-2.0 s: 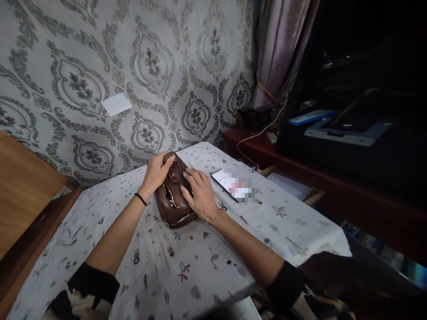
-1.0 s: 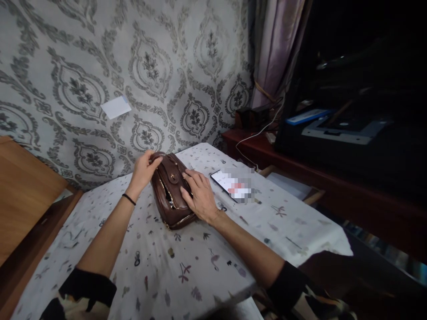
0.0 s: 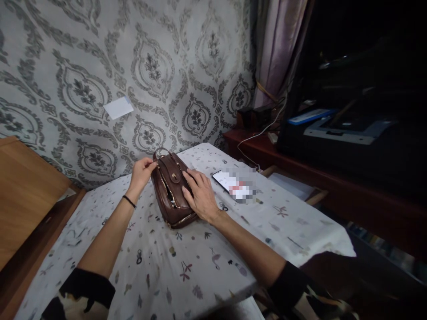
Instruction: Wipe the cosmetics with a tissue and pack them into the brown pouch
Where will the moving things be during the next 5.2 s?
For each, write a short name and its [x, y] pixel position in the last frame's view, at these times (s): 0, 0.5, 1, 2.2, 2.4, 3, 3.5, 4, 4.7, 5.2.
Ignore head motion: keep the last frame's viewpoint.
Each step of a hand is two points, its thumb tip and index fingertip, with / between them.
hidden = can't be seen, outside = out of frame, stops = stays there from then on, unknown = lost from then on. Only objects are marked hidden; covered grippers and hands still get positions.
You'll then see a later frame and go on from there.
left hand: [156, 163]/[155, 167] [157, 167]/[154, 171] [160, 167]/[158, 169] [176, 158]/[172, 164] [177, 160]/[172, 166] [179, 163]/[174, 168] [159, 169]/[157, 173] [158, 169]/[157, 174] [163, 174]/[160, 181] [173, 169]/[172, 165]
right hand: [183, 187]/[180, 173] [183, 187]/[181, 173] [183, 187]/[181, 173] [181, 187]/[182, 174] [181, 187]/[180, 175] [182, 187]/[181, 174] [178, 195]/[174, 179] [174, 201]/[170, 185] [173, 202]/[170, 185] [192, 185]/[186, 175]

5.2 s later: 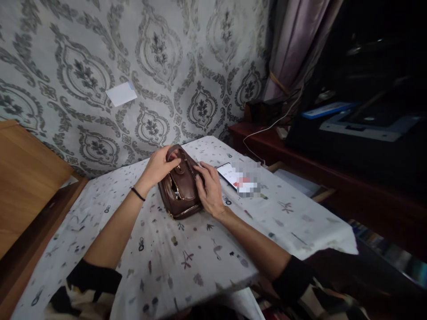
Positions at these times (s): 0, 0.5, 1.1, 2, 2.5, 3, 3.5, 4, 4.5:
left hand: [179, 160]/[178, 155] [185, 155]/[182, 161] [187, 159]/[182, 164] [187, 159]/[181, 165] [187, 159]/[181, 165] [188, 162]/[183, 167] [182, 168]/[182, 161] [168, 167]/[164, 175] [165, 167]/[164, 175]
right hand: [198, 177]/[191, 166] [197, 174]/[193, 164] [196, 174]/[192, 163] [190, 179]/[192, 162] [180, 190]/[191, 164] [180, 189]/[190, 164] [181, 189]/[190, 164] [177, 194]/[190, 164] [177, 194]/[190, 164]

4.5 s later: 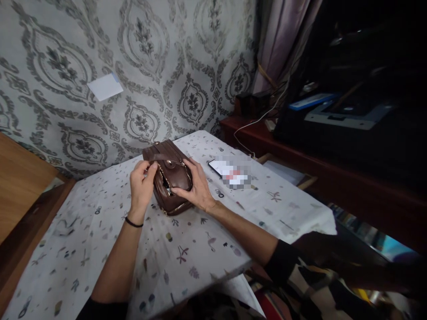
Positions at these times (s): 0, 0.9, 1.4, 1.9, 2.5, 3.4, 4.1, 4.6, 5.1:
brown leather pouch: [169, 177] [169, 176] [169, 176] [168, 176] [164, 178] [161, 179] stops
left hand: [156, 163]/[156, 172] [157, 163]/[154, 175] [160, 166]/[155, 179] [159, 166]/[153, 179] stops
right hand: [170, 190]/[182, 159] [172, 189]/[183, 159] [172, 189]/[183, 159] [175, 189]/[172, 175] [169, 195]/[162, 185] [170, 192]/[163, 185] [168, 182]/[163, 183] [165, 186]/[164, 185] [173, 181]/[171, 177]

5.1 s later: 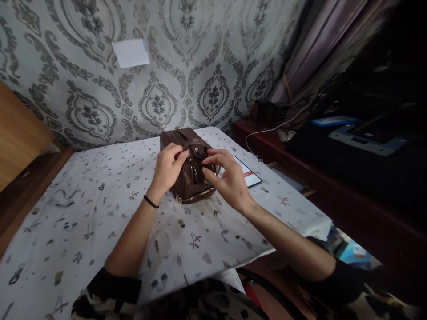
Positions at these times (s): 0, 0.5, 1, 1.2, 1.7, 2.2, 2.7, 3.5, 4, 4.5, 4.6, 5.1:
left hand: [187, 151]/[180, 161] [189, 153]/[184, 161] [190, 153]/[185, 161] [191, 153]/[190, 157] [191, 153]/[190, 157] [191, 154]/[190, 157] [193, 157]/[190, 162] [201, 166]/[203, 150] [191, 143]/[198, 147] [191, 141]/[198, 146] [192, 142]/[198, 146] [195, 146]/[200, 150]
right hand: [204, 169]/[202, 165] [190, 183]/[208, 153] [197, 179]/[212, 153] [198, 182]/[217, 151] [201, 181]/[218, 151] [202, 180]/[218, 152] [202, 181]/[218, 152] [210, 179]/[216, 151] [210, 169]/[214, 152] [210, 158]/[212, 150] [213, 159]/[213, 144] [214, 170]/[217, 147]

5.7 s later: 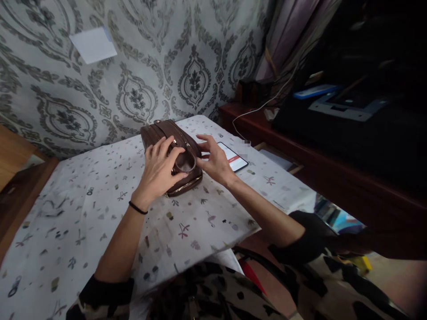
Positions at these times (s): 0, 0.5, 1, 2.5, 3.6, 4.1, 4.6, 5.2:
left hand: [184, 171]/[185, 153] [182, 166]/[185, 151] [181, 166]/[185, 150] [186, 140]/[185, 143] [191, 143]/[189, 147] [190, 144]/[189, 147] [192, 144]/[191, 146] [183, 154]/[193, 152]
right hand: [192, 157]/[194, 138] [191, 158]/[194, 138] [193, 160]/[195, 142] [187, 168]/[193, 147] [185, 165]/[192, 151] [190, 166]/[191, 152] [184, 164]/[193, 152] [185, 165]/[192, 151]

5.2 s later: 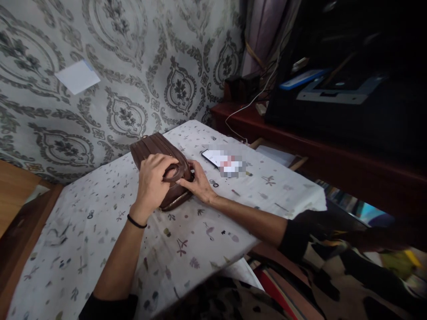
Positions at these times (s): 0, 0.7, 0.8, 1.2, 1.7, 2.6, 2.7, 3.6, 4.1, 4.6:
left hand: [169, 169]/[179, 165] [168, 169]/[178, 166] [169, 169]/[178, 166] [169, 166]/[177, 165] [173, 162]/[172, 162] [177, 173]/[178, 173] [178, 173]/[178, 174] [175, 170]/[175, 172] stops
right hand: [174, 179]/[181, 163] [182, 177]/[182, 161] [183, 177]/[182, 159] [175, 189]/[181, 158] [172, 185]/[181, 158] [172, 185]/[180, 159] [172, 185]/[180, 159] [171, 183]/[179, 159] [176, 187]/[179, 158] [170, 183]/[179, 157]

